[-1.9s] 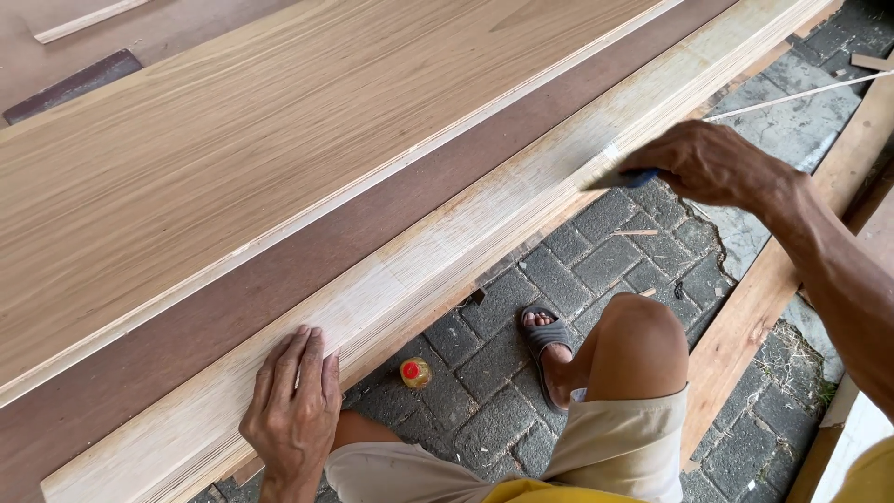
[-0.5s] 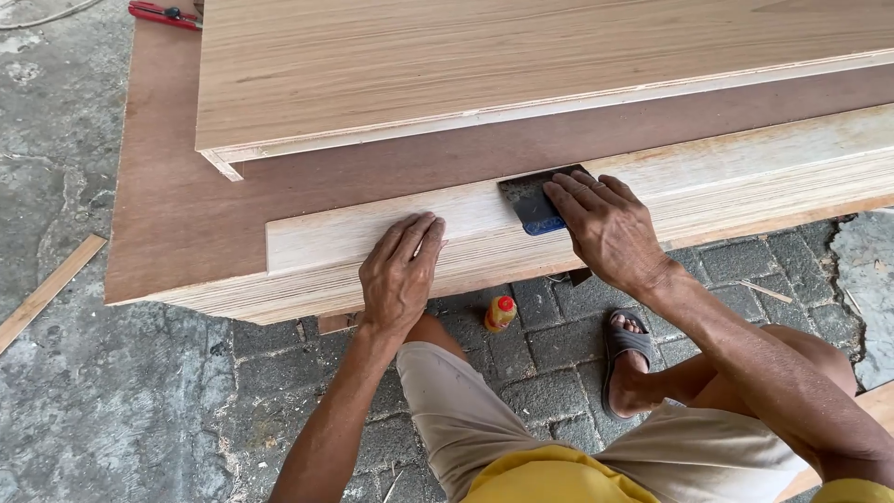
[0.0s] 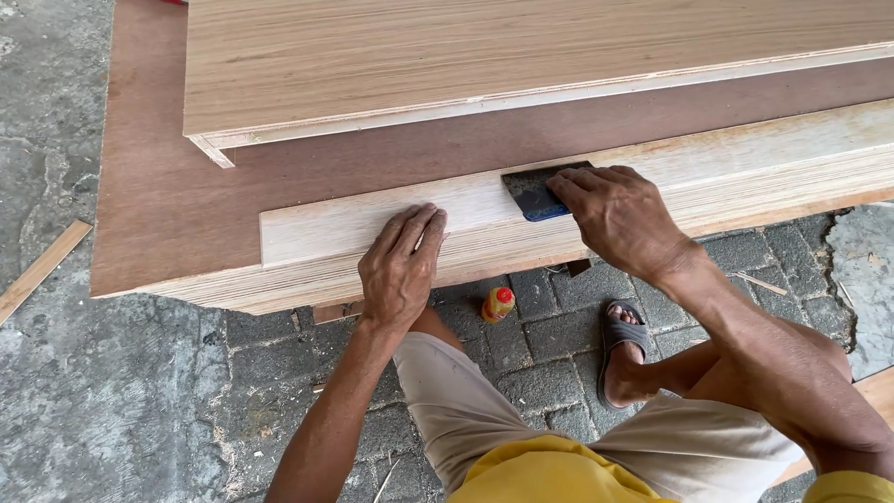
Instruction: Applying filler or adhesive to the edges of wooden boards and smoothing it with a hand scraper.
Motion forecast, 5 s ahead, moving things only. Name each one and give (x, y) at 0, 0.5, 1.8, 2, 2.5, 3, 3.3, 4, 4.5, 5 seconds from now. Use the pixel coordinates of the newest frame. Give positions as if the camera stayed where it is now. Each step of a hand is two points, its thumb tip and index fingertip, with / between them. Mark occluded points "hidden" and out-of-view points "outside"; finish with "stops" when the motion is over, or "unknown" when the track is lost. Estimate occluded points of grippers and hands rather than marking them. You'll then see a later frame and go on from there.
metal scraper with blue handle: (545, 191) (577, 210) (694, 176) (769, 159) (751, 188) (737, 163) (813, 138) outside outside (867, 114)
left hand: (441, 228)/(441, 217) (441, 226)/(443, 209) (452, 237)/(447, 220) (444, 238)/(441, 222) (447, 233)/(444, 216) (454, 228)/(450, 215) (442, 236)/(439, 220) (356, 274)/(351, 253) (388, 259)/(383, 239) (442, 227)/(436, 212)
right hand: (576, 198)/(553, 191) (610, 229)/(588, 198) (726, 177)/(683, 180) (795, 172)/(752, 157) (780, 210)/(761, 186) (769, 168)/(731, 167) (851, 152)/(813, 143) outside outside (871, 112)/(870, 129)

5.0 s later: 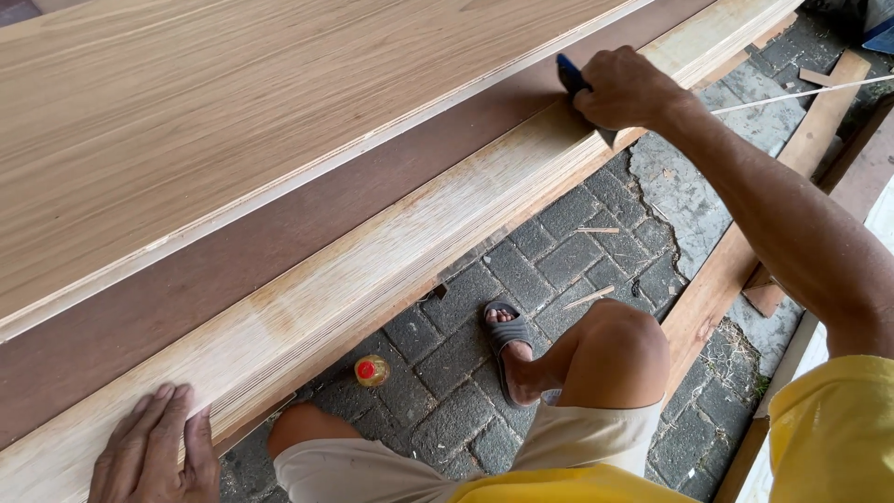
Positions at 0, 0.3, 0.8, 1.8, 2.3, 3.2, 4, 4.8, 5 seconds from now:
metal scraper with blue handle: (584, 101) (413, 179) (622, 153) (625, 130) (566, 159) (266, 350) (515, 279) (377, 391) (355, 421)
yellow glue bottle with red cap: (370, 370) (370, 370) (370, 370) (370, 370) (370, 370) (370, 370) (371, 365) outside outside
left hand: (195, 402)/(182, 385) (188, 407)/(178, 388) (191, 406)/(182, 390) (188, 410)/(178, 388) (186, 408)/(176, 384) (214, 415)/(187, 400) (398, 360)/(369, 350) outside outside
right hand: (585, 100)/(592, 113) (445, 186)/(413, 175) (627, 171)/(628, 189) (638, 148)/(637, 169) (580, 162)/(582, 181) (314, 371)/(326, 372) (530, 283)/(526, 244) (389, 393)/(383, 390) (371, 424)/(368, 426)

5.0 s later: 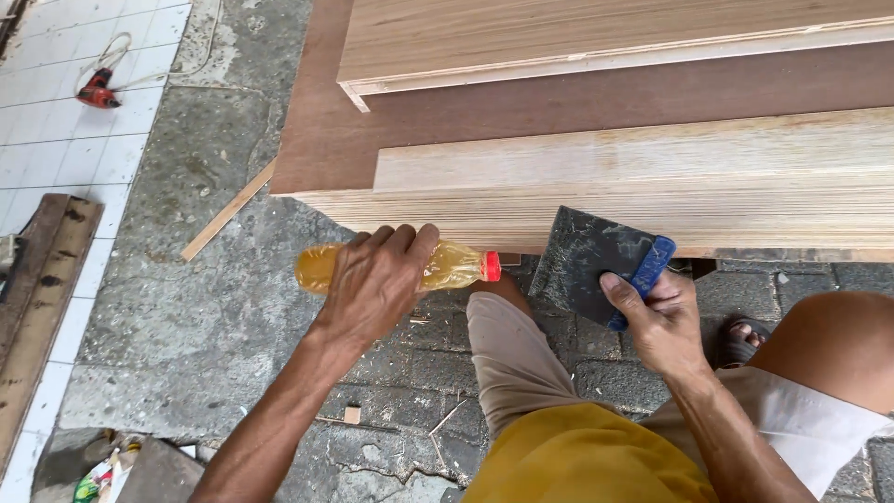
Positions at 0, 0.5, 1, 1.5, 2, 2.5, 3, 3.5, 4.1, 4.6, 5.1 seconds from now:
metal scraper with blue handle: (601, 268) (542, 280) (534, 290) (536, 296) (804, 326) (779, 296) (544, 214) (390, 152) (389, 166) (392, 163) (364, 183)
yellow glue bottle with red cap: (395, 267) (374, 262) (380, 272) (450, 288) (547, 275) (602, 287) (599, 282) (583, 287) stops
left hand: (413, 273)/(425, 245) (421, 243)/(412, 243) (403, 261)/(414, 254) (453, 316)/(453, 270) (572, 290)/(561, 268) (624, 305)/(609, 282) (616, 300)/(602, 269) (535, 248)/(523, 225) (367, 180)/(367, 184) (378, 181)/(372, 184) (372, 194)/(368, 184)
right hand: (611, 279)/(607, 279) (562, 300)/(553, 302) (553, 309)/(545, 299) (554, 320)/(541, 299) (795, 336)/(787, 316) (778, 319)/(769, 333) (588, 225)/(554, 201) (414, 155)/(407, 150) (418, 174)/(399, 161) (418, 171)/(405, 162) (379, 186)/(382, 185)

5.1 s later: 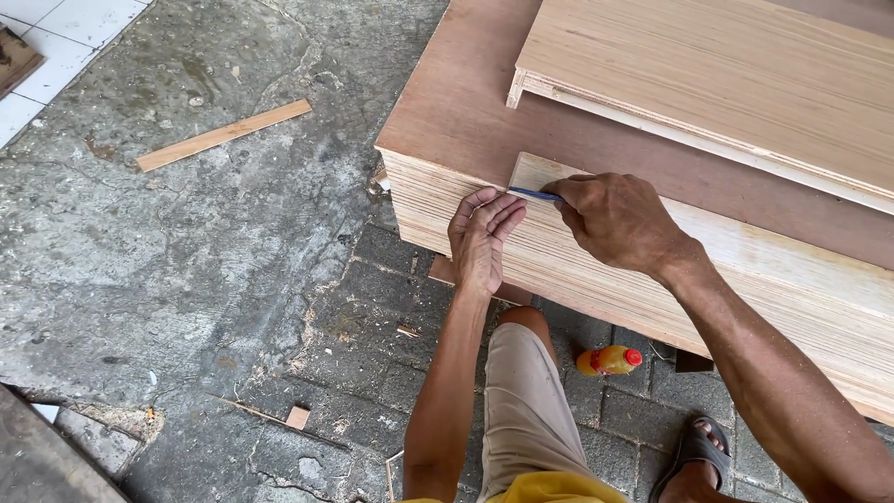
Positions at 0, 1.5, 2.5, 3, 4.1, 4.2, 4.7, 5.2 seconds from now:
metal scraper with blue handle: (535, 194) (647, 201) (617, 204) (736, 207) (735, 231) (786, 218) (722, 221) (707, 257)
left hand: (497, 203)/(493, 191) (522, 208)/(521, 112) (517, 207)/(529, 122) (527, 205)/(528, 122) (518, 207)/(531, 127) stops
right hand: (560, 205)/(551, 203) (663, 216)/(646, 201) (645, 230)/(628, 212) (750, 225)/(739, 201) (754, 260)/(731, 248) (806, 234)/(785, 224) (751, 238)/(733, 224) (740, 278)/(715, 266)

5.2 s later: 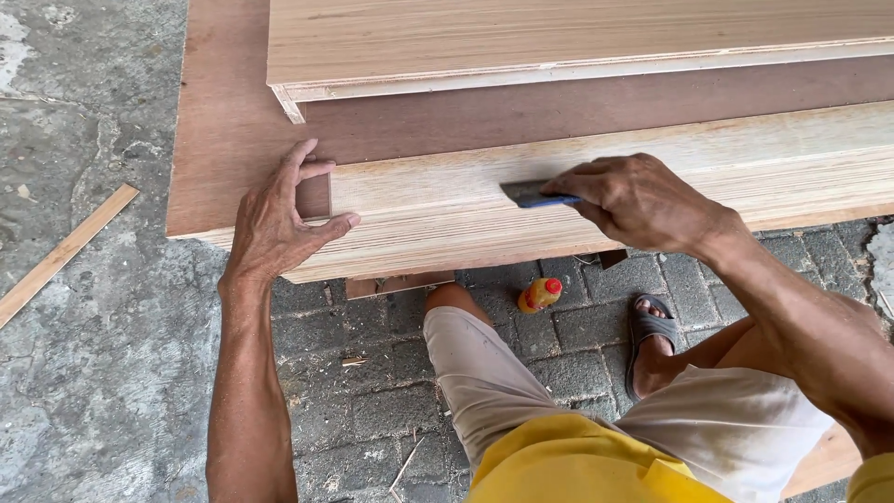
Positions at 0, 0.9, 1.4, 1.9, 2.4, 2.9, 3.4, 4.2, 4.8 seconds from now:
metal scraper with blue handle: (539, 194) (500, 183) (622, 133) (556, 195) (598, 141) (433, 151) (328, 156) (414, 196) (762, 228)
left hand: (348, 224)/(316, 142) (354, 224)/(312, 144) (354, 223)/(312, 141) (346, 228)/(319, 150) (356, 224)/(311, 145) (363, 218)/(305, 152) (331, 273)/(314, 256) (361, 223)/(358, 217) (545, 341)/(515, 298)
right hand: (574, 202)/(551, 199) (518, 191)/(507, 179) (637, 144)/(616, 124) (580, 222)/(556, 204) (597, 140)/(612, 163) (443, 140)/(457, 156) (332, 143)/(346, 155) (463, 185)/(416, 193) (773, 249)/(783, 248)

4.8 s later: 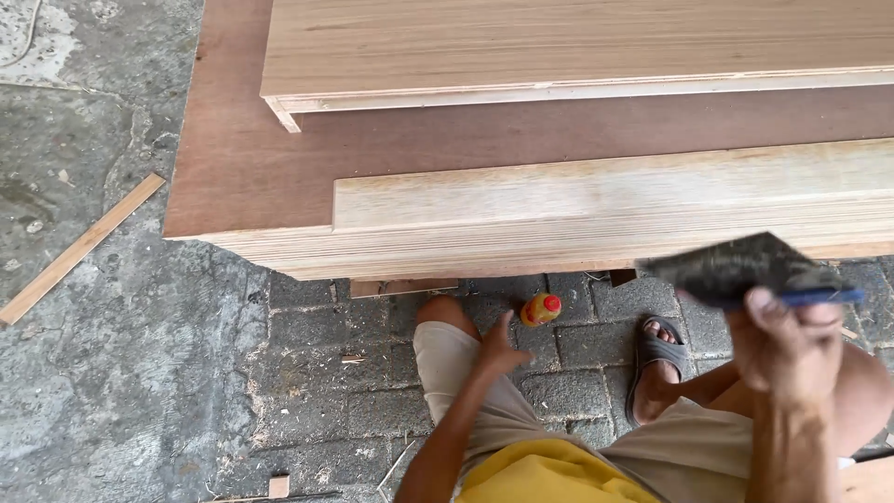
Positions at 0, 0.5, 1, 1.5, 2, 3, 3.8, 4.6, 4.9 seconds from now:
metal scraper with blue handle: (747, 272) (682, 328) (555, 309) (499, 322) (493, 332) (704, 340) (634, 211) (356, 179) (361, 178)
yellow glue bottle with red cap: (541, 309) (544, 305) (452, 326) (350, 335) (349, 332) (496, 299) (538, 304) (528, 320) (528, 320)
left hand: (534, 357)/(510, 310) (569, 311)/(550, 302) (474, 351)/(456, 313) (386, 333)/(395, 318) (388, 325)/(395, 314) (523, 316)/(503, 286) (554, 319)/(534, 291) (449, 357)/(435, 342) (448, 357)/(436, 345)
right hand: (756, 297)/(768, 296) (688, 334)/(698, 321) (565, 320)/(562, 310) (517, 333)/(508, 329) (511, 344)/(501, 338) (704, 352)/(692, 332) (664, 217)/(631, 198) (405, 169)/(353, 194) (413, 170)/(357, 193)

